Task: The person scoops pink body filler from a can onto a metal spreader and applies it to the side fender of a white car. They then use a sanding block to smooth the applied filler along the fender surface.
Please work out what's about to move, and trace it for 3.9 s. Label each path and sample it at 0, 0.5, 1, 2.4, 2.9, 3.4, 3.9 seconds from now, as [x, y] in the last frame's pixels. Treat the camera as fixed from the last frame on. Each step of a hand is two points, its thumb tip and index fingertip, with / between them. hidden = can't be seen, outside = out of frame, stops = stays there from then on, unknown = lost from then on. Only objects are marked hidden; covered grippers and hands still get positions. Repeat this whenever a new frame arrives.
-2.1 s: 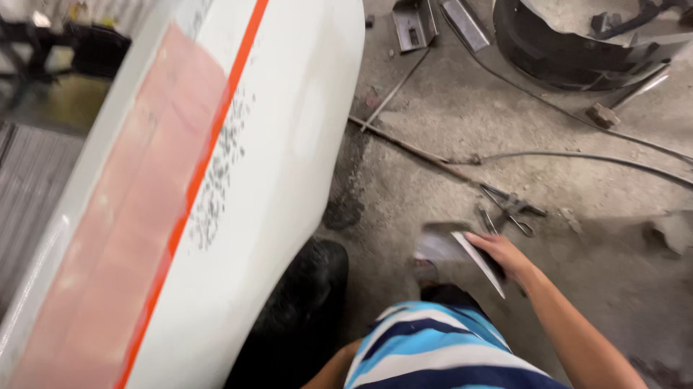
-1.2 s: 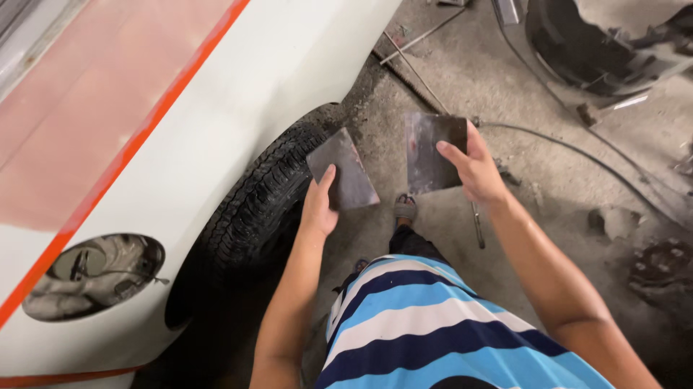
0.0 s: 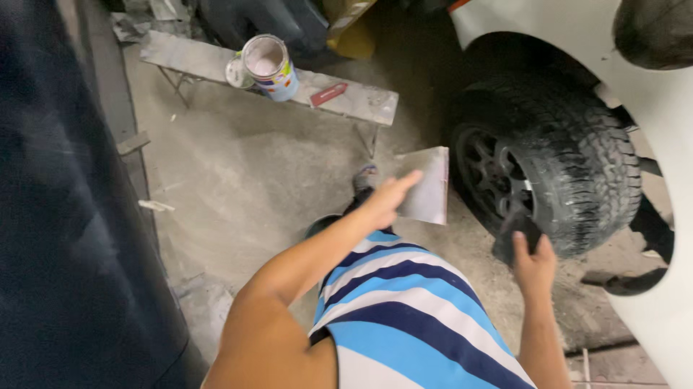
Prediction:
small metal spreader: [423, 185] [269, 133] [245, 173] [328, 85] [319, 69] [361, 97] [403, 112]
large metal spreader with red stain: [516, 237] [444, 184] [447, 117] [408, 72] [385, 107] [377, 138] [391, 136]
left hand: [418, 172]/[423, 181] [262, 124]/[268, 130] [232, 153]/[237, 172] [313, 66]/[329, 92] [338, 39]/[340, 59] [363, 86]/[366, 90] [400, 111]/[409, 113]
right hand: [516, 231]/[521, 233] [434, 163]/[442, 164] [429, 95]/[436, 96] [412, 43]/[399, 63] [396, 84]/[390, 103] [385, 120]/[387, 122] [392, 122]/[397, 115]

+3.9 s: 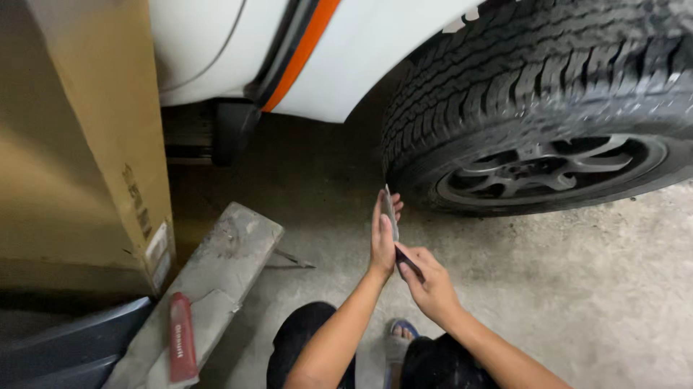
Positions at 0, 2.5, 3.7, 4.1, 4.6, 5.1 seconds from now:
small metal spreader: [390, 214] [334, 307] [356, 293] [389, 344] [394, 357] [414, 365]
large metal spreader with red stain: [408, 263] [336, 255] [424, 361] [468, 340] [460, 355] [453, 321]
left hand: [390, 219]/[395, 200] [314, 290]/[328, 283] [338, 275]/[358, 276] [389, 316]/[398, 320] [395, 324]/[412, 338] [421, 341]/[430, 345]

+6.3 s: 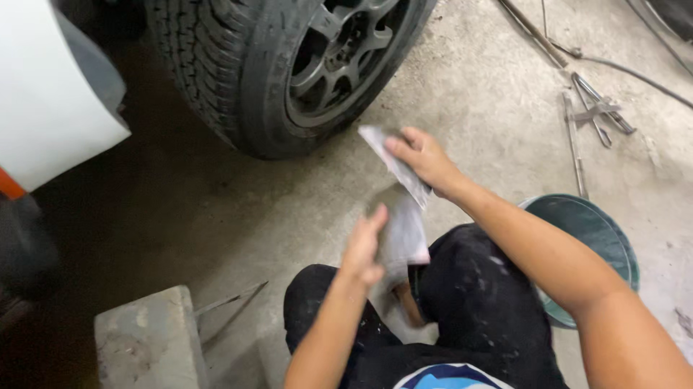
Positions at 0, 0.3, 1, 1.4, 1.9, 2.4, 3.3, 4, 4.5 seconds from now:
small metal spreader: [398, 229] [364, 156] [402, 144] [404, 153] [402, 131] [432, 131] [458, 127] [447, 133] [441, 129]
large metal spreader with red stain: [395, 165] [445, 152] [428, 124] [446, 173] [442, 148] [458, 111] [474, 100] [467, 109] [451, 113]
left hand: [375, 205]/[383, 203] [346, 148]/[350, 137] [395, 124]/[400, 128] [406, 134]/[412, 142] [402, 107]/[404, 120] [428, 115]/[432, 124] [457, 107]/[452, 115] [451, 116]/[458, 121] [430, 110]/[436, 119]
right hand: [396, 146]/[395, 143] [443, 169]/[433, 145] [448, 117]/[447, 105] [433, 113]/[431, 121] [474, 145]/[473, 160] [462, 126]/[450, 142] [487, 165]/[478, 169] [463, 163]/[453, 175] [436, 180]/[428, 192]

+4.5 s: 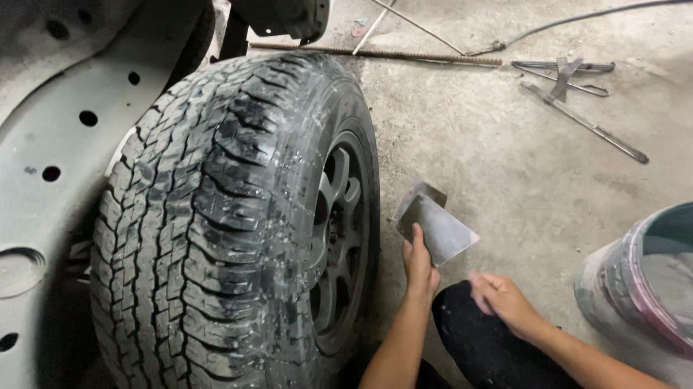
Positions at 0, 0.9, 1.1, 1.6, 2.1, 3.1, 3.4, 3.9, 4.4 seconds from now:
small metal spreader: [437, 230] [416, 236] [415, 238] [418, 235] [415, 237] [450, 228] [454, 229] [492, 259] [456, 257]
large metal spreader with red stain: [422, 197] [401, 202] [401, 202] [404, 197] [403, 196] [432, 181] [433, 177] [486, 197] [464, 200]
left hand: [414, 225]/[422, 220] [396, 232]/[399, 223] [395, 232]/[397, 221] [397, 230]/[401, 219] [395, 230]/[396, 219] [427, 223]/[431, 221] [438, 221]/[432, 205] [486, 243]/[483, 214] [445, 242]/[449, 218]
right hand: [477, 279]/[480, 295] [484, 262]/[463, 255] [484, 257]/[463, 254] [491, 252]/[470, 248] [495, 264]/[476, 264] [454, 264]/[455, 279] [552, 221]/[549, 243] [503, 215]/[498, 210] [528, 221]/[542, 232]

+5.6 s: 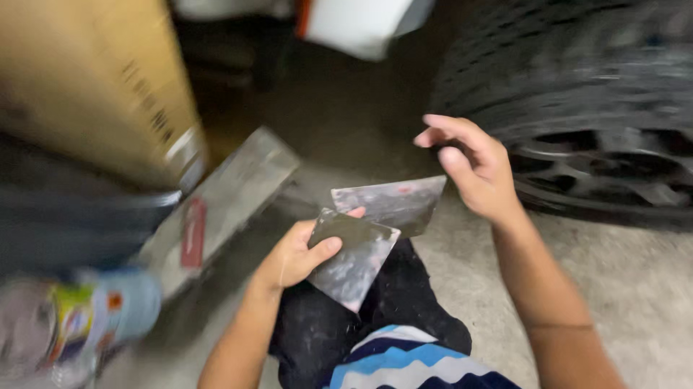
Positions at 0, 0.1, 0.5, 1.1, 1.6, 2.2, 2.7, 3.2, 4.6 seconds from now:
small metal spreader: [351, 257] [323, 265] [205, 340] [215, 366] [208, 354] outside outside [189, 361] [187, 362]
large metal spreader with red stain: [394, 203] [352, 217] [224, 282] [228, 303] [200, 274] [375, 269] [307, 261] [218, 250] [218, 332]
left hand: [340, 243]/[358, 220] [314, 257]/[331, 232] [189, 334]/[202, 298] [199, 366]/[214, 327] [175, 364]/[180, 328] outside outside [176, 360]/[176, 326] [181, 362]/[201, 334]
right hand: [437, 153]/[425, 116] [356, 180]/[339, 145] [225, 188]/[221, 180] [198, 249]/[172, 243] [217, 267]/[215, 253] [363, 262]/[356, 257] [364, 219]/[367, 214] [226, 248]/[222, 236] [194, 324]/[136, 308]

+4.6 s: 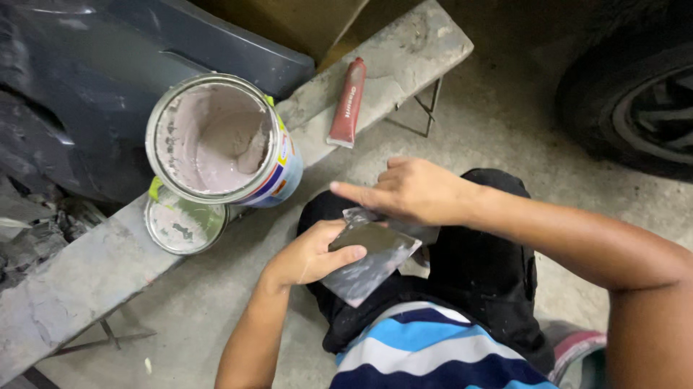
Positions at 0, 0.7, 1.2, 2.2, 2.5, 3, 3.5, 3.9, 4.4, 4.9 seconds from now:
small metal spreader: [366, 257] [316, 269] [207, 300] [106, 345] outside [107, 370] [121, 354] [131, 314] [112, 257] [105, 110]
large metal spreader with red stain: [417, 230] [346, 211] [169, 219] [11, 339] outside outside [11, 356] [16, 308] [15, 209] [3, 66]
filler-coated scooping knife: [257, 148] [257, 148] [257, 148] [257, 148] [257, 148] [257, 148] [257, 148] [223, 122] [222, 114] outside
left hand: [365, 255]/[382, 232] [310, 261]/[325, 230] [182, 304]/[183, 266] [119, 367]/[87, 343] outside outside/[69, 379] outside/[85, 370] [90, 359]/[92, 324] [67, 288]/[77, 250] [58, 132]/[85, 112]
right hand: [381, 220]/[340, 184] [402, 141]/[382, 114] [307, 111]/[270, 84] [75, 342]/outside [92, 315]/[91, 311] [173, 296]/[195, 301] [243, 139]/[223, 118] [197, 109]/[215, 89] [206, 74]/[223, 76] [291, 127]/[291, 109]

